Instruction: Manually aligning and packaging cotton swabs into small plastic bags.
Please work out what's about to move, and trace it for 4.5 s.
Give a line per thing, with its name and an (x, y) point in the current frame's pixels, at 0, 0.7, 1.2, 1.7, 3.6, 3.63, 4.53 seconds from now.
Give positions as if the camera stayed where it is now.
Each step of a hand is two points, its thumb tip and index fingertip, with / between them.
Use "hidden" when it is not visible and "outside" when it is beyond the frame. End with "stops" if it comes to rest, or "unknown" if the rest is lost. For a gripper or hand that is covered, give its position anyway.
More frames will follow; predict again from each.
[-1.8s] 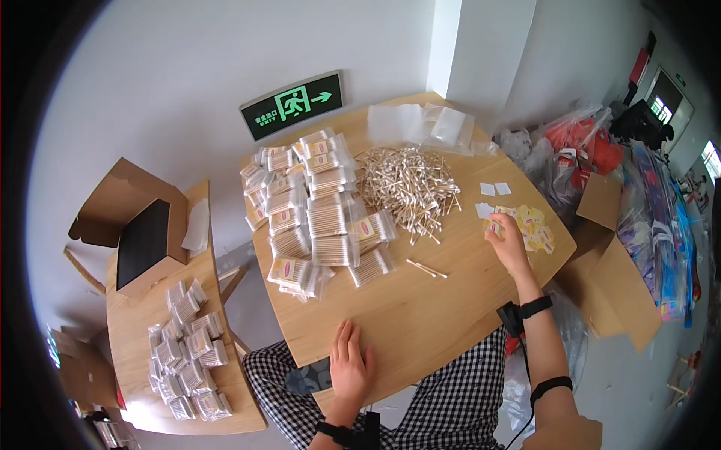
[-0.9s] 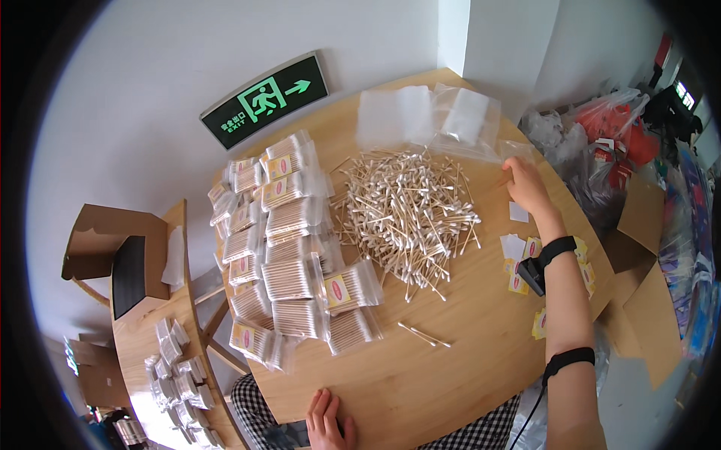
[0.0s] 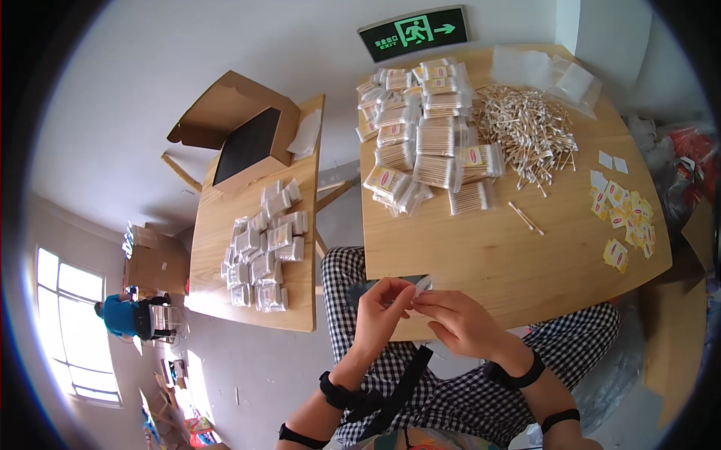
small clear plastic bag: (421, 287) (437, 293) (429, 298) (441, 318) (364, 296) stops
left hand: (411, 290)/(411, 289) (435, 306)/(434, 305) (430, 313)/(426, 316) (445, 335)/(441, 273) (370, 311)/(369, 275) (370, 311)/(369, 275) (329, 282)/(323, 277)
right hand: (433, 322)/(418, 309) (439, 303)/(443, 295) (437, 305)/(438, 302) (436, 314)/(436, 305) (434, 307)/(437, 291) (434, 307)/(438, 291) (446, 303)/(447, 291)

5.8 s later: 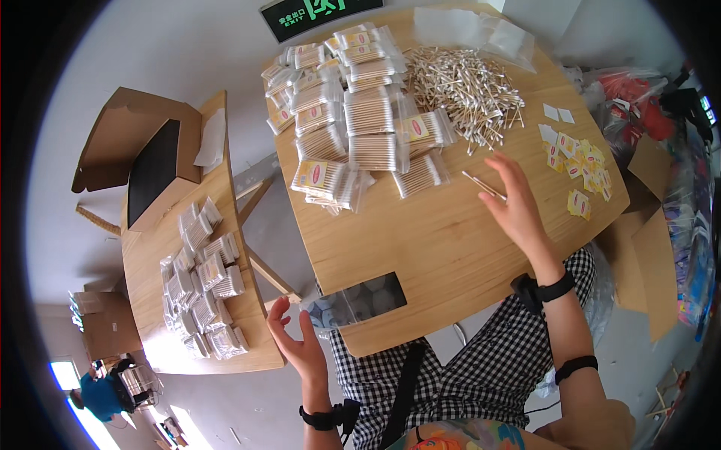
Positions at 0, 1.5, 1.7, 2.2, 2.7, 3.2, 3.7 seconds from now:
small bunch of cotton swabs: hidden (475, 189) (475, 189) (471, 204) (477, 216) (471, 212) (444, 267)
left hand: (304, 313)/(286, 299) (455, 264)/(439, 234) (455, 247)/(437, 220) (474, 226)/(462, 191) (464, 233)/(465, 211) (443, 233)/(444, 225) (424, 277)/(429, 266)
right hand: (483, 195)/(488, 160) (531, 254)/(537, 228) (524, 260)/(523, 254) (489, 206)/(474, 187) (493, 219)/(485, 202) (505, 201)/(500, 190) (486, 217)/(473, 202)

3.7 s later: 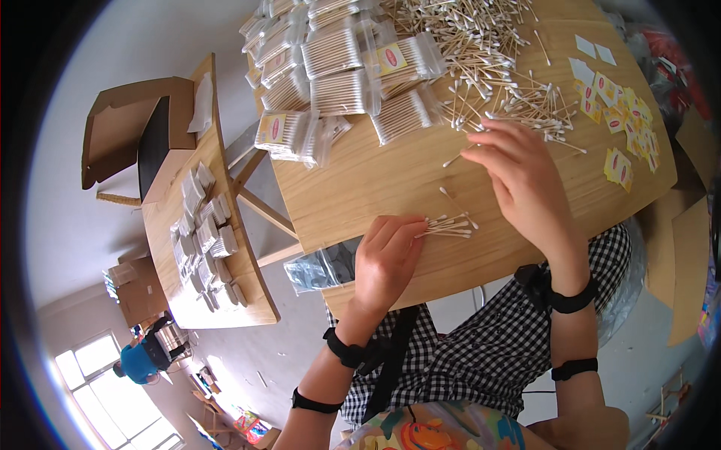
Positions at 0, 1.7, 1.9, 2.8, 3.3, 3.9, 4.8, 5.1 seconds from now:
small bunch of cotton swabs: (442, 227) (417, 201) (416, 193) (422, 211) (430, 207) (435, 214) (426, 216) (434, 217)
single cotton swab: hidden hidden hidden (438, 206) (449, 200) (473, 168) (437, 173) (469, 157)
left hand: (417, 237)/(420, 226) (473, 231)/(420, 178) (474, 211)/(419, 158) (456, 249)/(402, 194) (463, 243)/(412, 190) (457, 242)/(423, 192) (448, 255)/(405, 205) (458, 262)/(411, 211)
right hand: (496, 169)/(477, 149) (473, 191)/(472, 182) (474, 190)/(472, 175) (459, 207)/(458, 200) (474, 191)/(477, 188) (499, 167)/(503, 166) (459, 199)/(451, 187) (481, 183)/(483, 183)

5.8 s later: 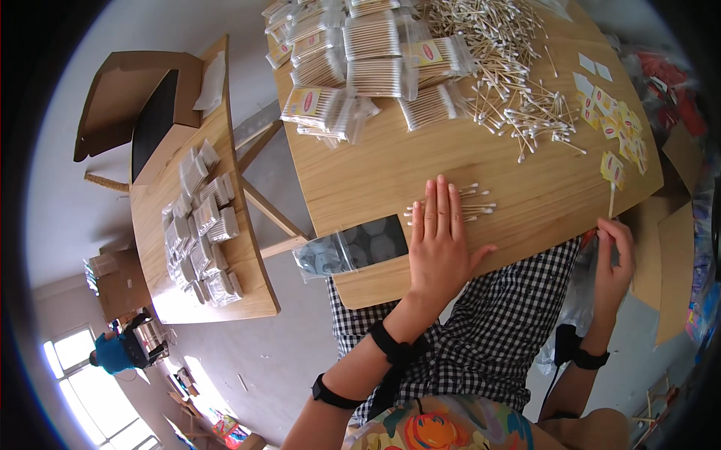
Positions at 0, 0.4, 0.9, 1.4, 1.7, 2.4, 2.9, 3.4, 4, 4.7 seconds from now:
small bunch of cotton swabs: (460, 205) (460, 203) (460, 202) (445, 205) (447, 206) (450, 205) (452, 209) stops
right hand: (605, 234)/(603, 225) (610, 258)/(614, 245) (528, 210)/(538, 180) (479, 189)/(469, 165) (482, 199)/(479, 171) (496, 196)/(493, 165) (489, 203)/(489, 170) (485, 220)/(491, 186) (490, 199)/(489, 169) (509, 189)/(495, 160)

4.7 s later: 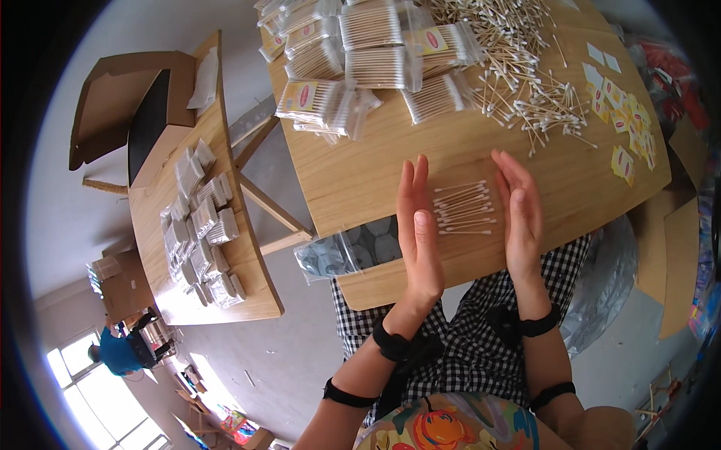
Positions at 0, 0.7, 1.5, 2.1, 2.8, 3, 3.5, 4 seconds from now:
right hand: (518, 187)/(502, 155) (517, 201)/(497, 168) (552, 201)/(523, 162) (526, 206)/(516, 194) (510, 218)/(502, 228) stops

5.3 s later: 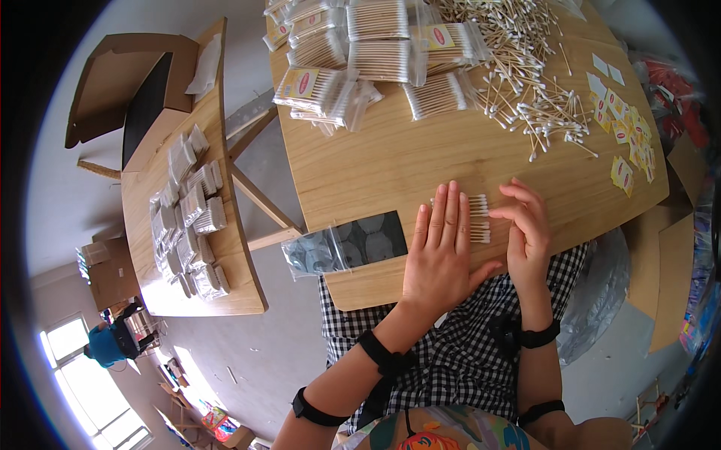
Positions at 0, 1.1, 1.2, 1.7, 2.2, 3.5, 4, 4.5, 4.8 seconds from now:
single cotton swab: (533, 143) (533, 143) (533, 143) (533, 147) (496, 173) (466, 197) (458, 197) (460, 203) hidden
left hand: (498, 267)/(457, 196) (497, 266)/(455, 198) (494, 265)/(455, 198) (481, 262)/(456, 201) (470, 252)/(445, 198) (414, 221)/(396, 165) (430, 221)/(409, 158) (491, 278)/(449, 201) unknown
right hand: (513, 221)/(496, 218) (517, 209)/(508, 187) (530, 195)/(526, 174) (541, 167)/(549, 156) (516, 190)/(517, 186) (515, 185)/(498, 161) (533, 191)/(493, 158) (535, 217)/(527, 196) (505, 233)/(508, 227)

